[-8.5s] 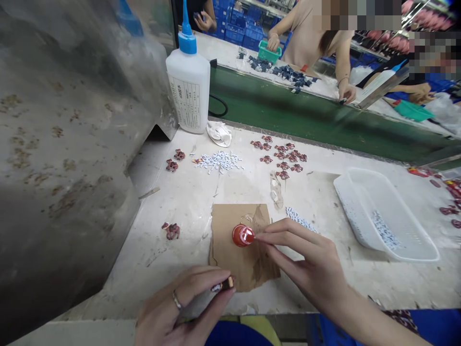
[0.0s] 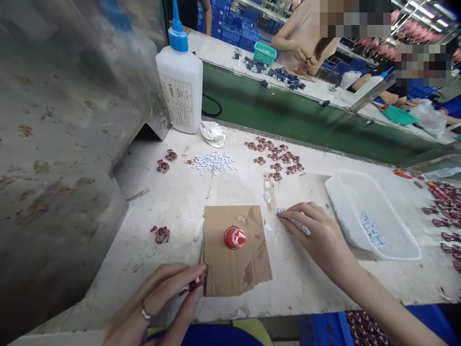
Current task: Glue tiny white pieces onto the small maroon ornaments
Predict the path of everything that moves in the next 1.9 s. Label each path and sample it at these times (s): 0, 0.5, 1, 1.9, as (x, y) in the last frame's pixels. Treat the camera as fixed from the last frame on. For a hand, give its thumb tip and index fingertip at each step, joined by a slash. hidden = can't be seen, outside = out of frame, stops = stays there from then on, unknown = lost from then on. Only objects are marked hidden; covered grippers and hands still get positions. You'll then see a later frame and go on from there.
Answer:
tiny white piece: hidden hidden (259, 232) (239, 272)
right hand: (285, 221)/(279, 218) (282, 225)/(276, 222) (268, 232)/(262, 235) (248, 274)/(244, 280)

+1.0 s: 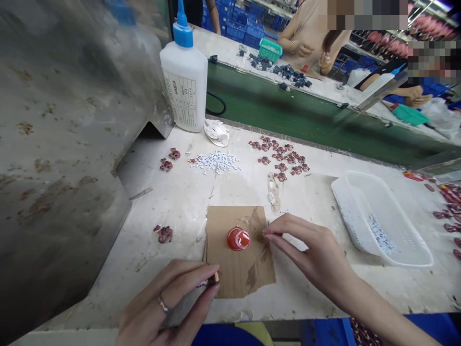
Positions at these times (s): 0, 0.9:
tiny white piece: (263, 234) (243, 275)
right hand: (272, 234)/(266, 237) (252, 278)/(248, 284)

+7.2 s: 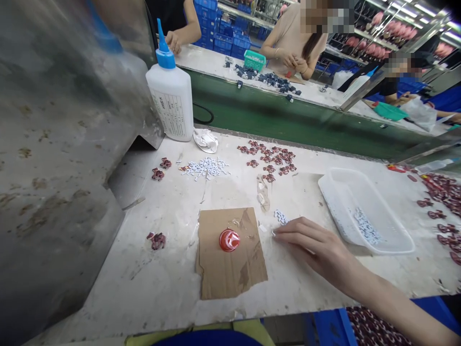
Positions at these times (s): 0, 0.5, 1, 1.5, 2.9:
small maroon ornament: hidden hidden (203, 285) (210, 278) (222, 284)
tiny white piece: (274, 235) (269, 231) (239, 239) (238, 238) (230, 278)
right hand: (289, 241)/(275, 240) (275, 232)/(270, 233) (248, 241)/(241, 241) (249, 242)/(238, 242) (240, 280)/(227, 283)

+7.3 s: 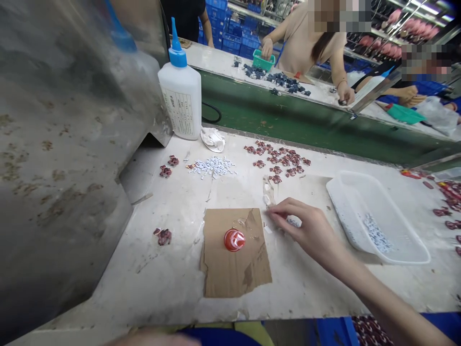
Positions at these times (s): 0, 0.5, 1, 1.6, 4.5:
tiny white piece: hidden hidden (243, 241) (236, 277) hidden
right hand: (274, 216)/(267, 216) (276, 215)/(270, 217) (253, 244)/(243, 248) (250, 281)/(238, 287) (360, 226)/(358, 244)

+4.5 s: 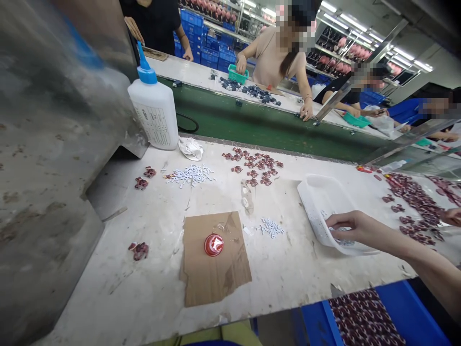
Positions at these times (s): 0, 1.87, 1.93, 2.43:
small maroon ornament: hidden (165, 304) (171, 293) (174, 297)
tiny white piece: hidden (238, 246) (229, 244) (222, 247)
right hand: (325, 219)/(326, 235) (250, 246)/(243, 249) (241, 247)/(231, 250) (232, 249)/(223, 252)

